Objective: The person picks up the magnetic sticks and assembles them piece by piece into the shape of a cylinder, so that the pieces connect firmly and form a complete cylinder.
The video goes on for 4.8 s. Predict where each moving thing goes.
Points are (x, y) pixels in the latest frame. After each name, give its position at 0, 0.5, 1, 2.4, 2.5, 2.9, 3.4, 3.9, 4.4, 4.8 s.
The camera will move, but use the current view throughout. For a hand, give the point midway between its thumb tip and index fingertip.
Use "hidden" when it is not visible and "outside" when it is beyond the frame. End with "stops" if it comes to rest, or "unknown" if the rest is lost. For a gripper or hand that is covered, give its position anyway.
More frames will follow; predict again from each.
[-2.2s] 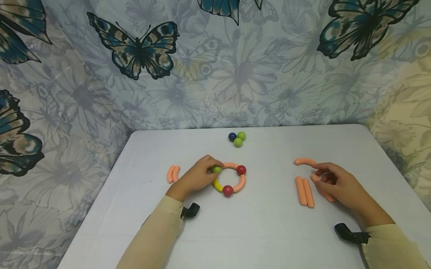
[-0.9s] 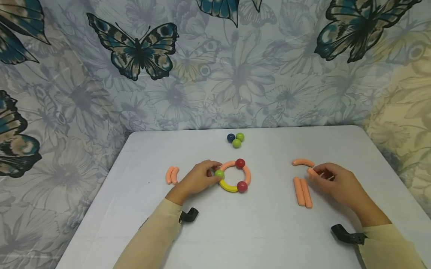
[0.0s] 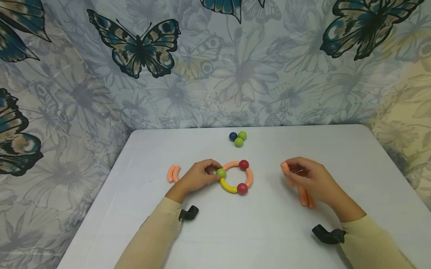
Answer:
straight peach magnetic stick: (288, 174) (259, 161) (229, 159) (220, 162) stops
right hand: (291, 169) (265, 157) (234, 158) (229, 157) (232, 157) (259, 158) (306, 162) (318, 169) (312, 177) (311, 180)

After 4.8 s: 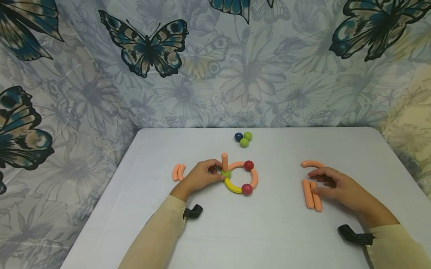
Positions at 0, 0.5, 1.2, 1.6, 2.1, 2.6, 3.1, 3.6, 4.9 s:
straight peach magnetic stick: (317, 197) (315, 197) (324, 194) (325, 190) (323, 178) (303, 178) (282, 173) (260, 160) (250, 154)
right hand: (318, 182) (316, 183) (319, 184) (321, 181) (324, 169) (308, 173) (288, 170) (266, 154) (256, 149)

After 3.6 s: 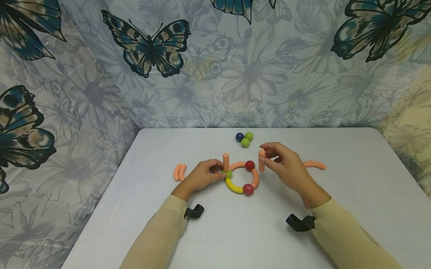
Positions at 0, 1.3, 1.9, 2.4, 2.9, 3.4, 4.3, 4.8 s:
straight peach magnetic stick: (261, 160) (251, 154) stops
straight peach magnetic stick: (307, 203) (307, 203) (307, 203) (307, 203) (307, 203) (307, 203) (309, 197) (314, 196)
right hand: (267, 154) (257, 149) (257, 149) (257, 147) (275, 149) (306, 163) (302, 180) (307, 180)

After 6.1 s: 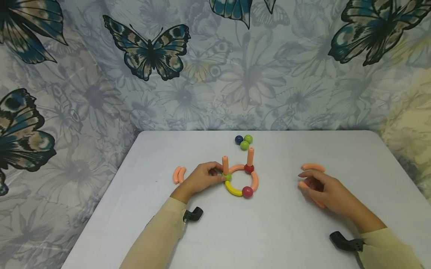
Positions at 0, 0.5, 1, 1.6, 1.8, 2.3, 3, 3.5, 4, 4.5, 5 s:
straight peach magnetic stick: (312, 194) (302, 190) (284, 189) (257, 181) (251, 178) (248, 180) stops
right hand: (307, 183) (303, 182) (287, 184) (262, 176) (257, 174) (253, 178) (254, 187) (252, 191) stops

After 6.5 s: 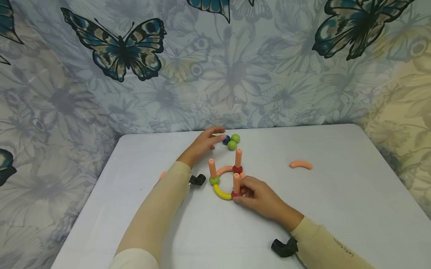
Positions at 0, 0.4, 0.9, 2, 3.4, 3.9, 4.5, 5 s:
dark blue magnetic ball: (226, 140) (225, 140) (215, 145) (210, 155) stops
left hand: (231, 132) (233, 141) (224, 145) (217, 155) (223, 176) stops

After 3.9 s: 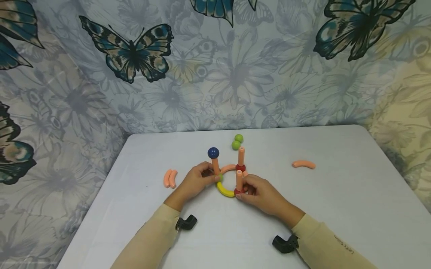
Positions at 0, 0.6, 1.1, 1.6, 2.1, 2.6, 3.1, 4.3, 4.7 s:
green magnetic ball: (239, 138) (239, 138) (239, 138) (239, 138) (239, 138) (239, 138) (239, 138) (240, 138) (248, 142)
right hand: (243, 194) (243, 194) (243, 194) (243, 194) (244, 190) (257, 168) (257, 139) (244, 136) (252, 141)

